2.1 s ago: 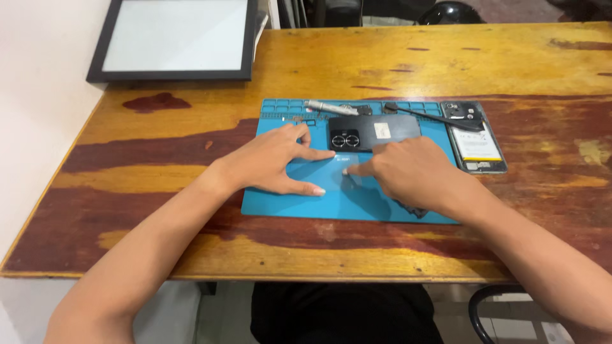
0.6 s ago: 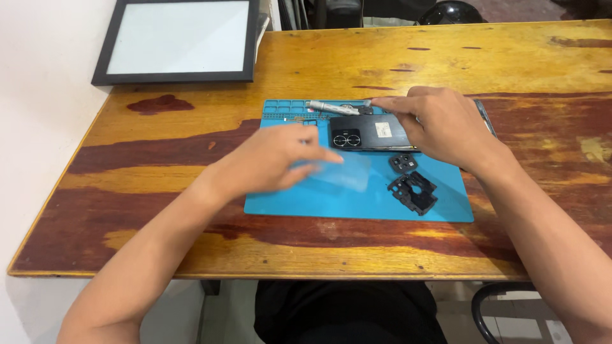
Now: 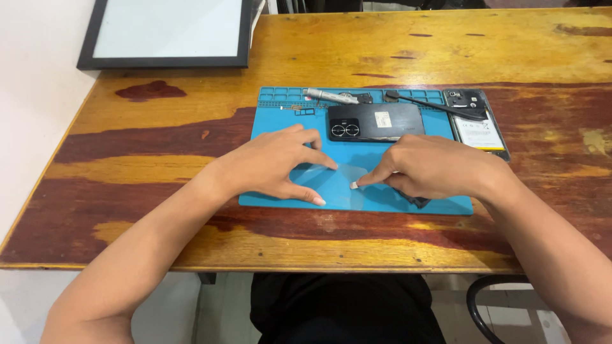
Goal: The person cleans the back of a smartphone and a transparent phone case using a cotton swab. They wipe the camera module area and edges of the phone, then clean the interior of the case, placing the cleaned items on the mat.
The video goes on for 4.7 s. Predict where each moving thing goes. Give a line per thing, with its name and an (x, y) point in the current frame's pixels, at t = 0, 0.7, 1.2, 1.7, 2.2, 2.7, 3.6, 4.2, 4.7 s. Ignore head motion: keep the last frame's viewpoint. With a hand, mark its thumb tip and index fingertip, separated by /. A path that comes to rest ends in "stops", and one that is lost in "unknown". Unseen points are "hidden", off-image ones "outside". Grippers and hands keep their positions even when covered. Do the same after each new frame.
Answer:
transparent plastic phone back panel: (330, 185) (328, 186) (321, 185) (330, 185) (329, 171) (322, 187) (319, 181) (317, 183) (290, 111)
thin metal pry tool: (358, 184) (346, 183) (337, 173) (358, 129) (361, 128) (351, 140) (338, 187) (327, 171) (440, 92)
black cleaning brush: (436, 106) (436, 106) (436, 106) (436, 106) (436, 106) (436, 106) (436, 106) (436, 106) (423, 104)
left hand: (316, 208)/(331, 171) (317, 210)/(331, 171) (320, 208)/(314, 158) (319, 207)/(308, 157) (322, 194)/(311, 145) (309, 208)/(320, 170) (318, 209)/(328, 169) (313, 211)/(333, 148) (285, 113)/(282, 84)
right hand: (399, 183)/(359, 186) (382, 183)/(347, 182) (369, 176)/(333, 170) (395, 140)/(362, 131) (399, 135)/(365, 127) (387, 152)/(354, 140) (375, 190)/(343, 188) (355, 184)/(322, 173) (430, 110)/(445, 87)

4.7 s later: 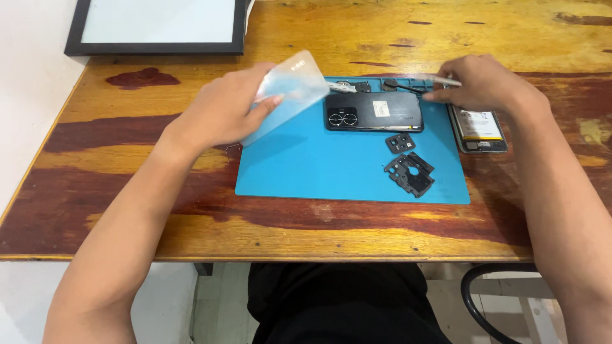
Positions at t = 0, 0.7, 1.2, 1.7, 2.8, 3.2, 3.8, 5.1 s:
transparent plastic phone back panel: (285, 96) (267, 96) (259, 103) (277, 115) (251, 113) stops
black phone back cover with camera rings: (373, 112) (373, 112) (373, 112) (377, 112) (352, 74) (313, 116) (293, 162) (291, 169)
thin metal pry tool: (438, 79) (379, 160) (447, 81) (404, 89) (391, 104) (379, 125) (374, 132) (339, 154)
black cleaning brush: (421, 91) (358, 167) (434, 90) hidden (451, 90) stops
left hand: (280, 99)/(276, 69) (250, 83)/(262, 72) (236, 90)/(260, 73) (267, 104)/(263, 89) (315, 109)/(317, 110) (303, 89)/(315, 80) (319, 137)/(325, 116) (323, 147)/(322, 124)
right hand: (428, 98)/(443, 75) (370, 178)/(352, 166) (446, 100)/(451, 76) (395, 138)/(398, 90) (366, 116)/(390, 80) (349, 137)/(376, 126) (348, 151)/(402, 139) (342, 155)/(344, 154)

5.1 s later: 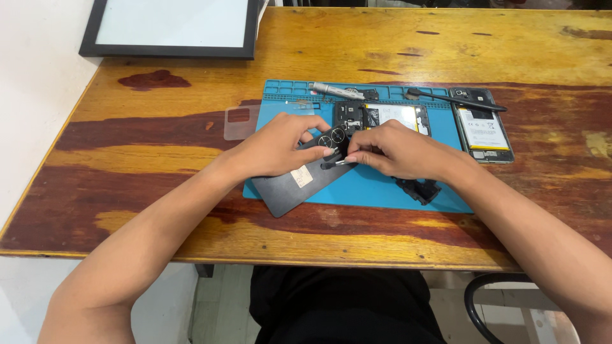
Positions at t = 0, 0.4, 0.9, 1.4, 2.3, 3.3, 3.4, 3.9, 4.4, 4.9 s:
thin metal pry tool: (346, 161) (350, 171) (351, 154) (349, 152) (344, 160) (340, 160) (343, 157) (348, 159) (395, 132) (394, 145)
left hand: (331, 154)/(330, 131) (333, 153)/(331, 130) (329, 144)/(335, 132) (326, 143)/(332, 133) (324, 145)/(331, 133) (327, 145)/(333, 132) (326, 145)/(334, 131) (328, 145)/(334, 132) (331, 173)/(336, 131) (325, 159)/(335, 132)
right hand: (349, 161)/(351, 160) (353, 170)/(359, 171) (358, 157)/(346, 153) (358, 156)/(345, 150) (361, 163)/(340, 159) (365, 162)/(347, 159) (365, 161)/(346, 154) (366, 164)/(348, 160) (382, 143)/(396, 136) (383, 158)/(392, 145)

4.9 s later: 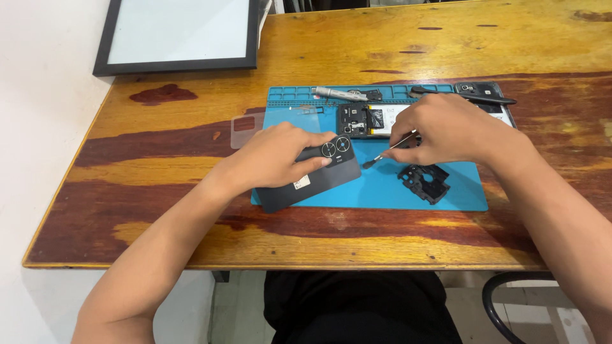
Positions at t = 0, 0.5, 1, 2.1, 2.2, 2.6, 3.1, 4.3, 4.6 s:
thin metal pry tool: (398, 144) (388, 145) (388, 147) (372, 130) (372, 122) (374, 126) (373, 127) (369, 124) (368, 130)
right hand: (387, 159)/(397, 144) (375, 161)/(389, 146) (377, 162)/(392, 149) (377, 151)/(372, 148) (366, 145)/(374, 151) (363, 132)/(363, 138) (361, 135)/(364, 141) (356, 135)/(360, 138) (355, 142)/(359, 143)

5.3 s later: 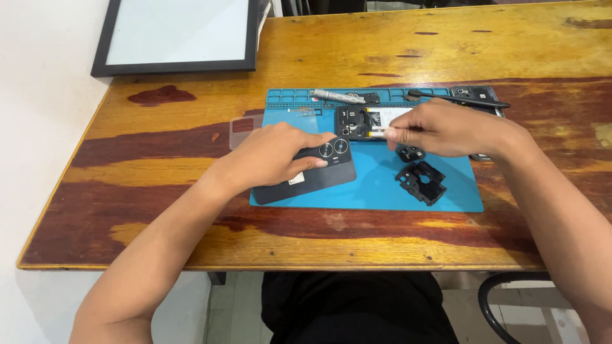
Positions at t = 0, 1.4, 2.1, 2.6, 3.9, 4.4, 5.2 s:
black phone back cover with camera rings: (303, 174) (278, 173) (278, 173) (278, 173) (278, 173) (278, 173) (310, 171)
thin metal pry tool: (392, 135) (344, 128) (347, 112) hidden (409, 139) (416, 114) (386, 151)
left hand: (322, 166)/(334, 138) (397, 216)/(414, 174) (382, 203)/(377, 165) (354, 155)/(352, 126) (379, 183)/(386, 125) (370, 183)/(380, 151) (346, 181)/(330, 142)
right hand: (387, 138)/(394, 149) (488, 88)/(333, 147) (486, 96)/(343, 151) (440, 67)/(433, 124) (432, 73)/(376, 59) (441, 57)/(371, 76) (374, 163)/(385, 156)

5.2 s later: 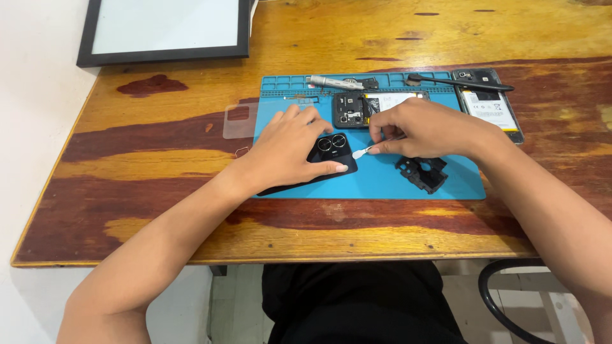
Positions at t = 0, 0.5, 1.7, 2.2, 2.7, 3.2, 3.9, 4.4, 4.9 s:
black phone back cover with camera rings: (306, 164) (311, 159) (312, 158) (315, 157) (316, 155) (315, 157) (319, 155) (322, 152) (316, 148)
thin metal pry tool: (384, 142) (384, 143) (382, 145) (381, 150) (381, 153) (377, 153) (380, 152) (379, 152) (382, 147)
left hand: (343, 174)/(327, 133) (345, 172)/(333, 127) (346, 172)/(335, 125) (345, 172)/(334, 126) (346, 172)/(336, 125) (345, 173)/(336, 125) (345, 174)/(336, 128) (348, 171)/(339, 128) (339, 148)/(330, 113)
right hand: (372, 154)/(383, 147) (372, 152)/(371, 151) (362, 161)/(392, 154) (362, 166)/(394, 153) (364, 169)/(396, 155) (362, 169)/(393, 155) (364, 170)/(395, 155) (362, 171)/(390, 160) (365, 164)/(394, 158)

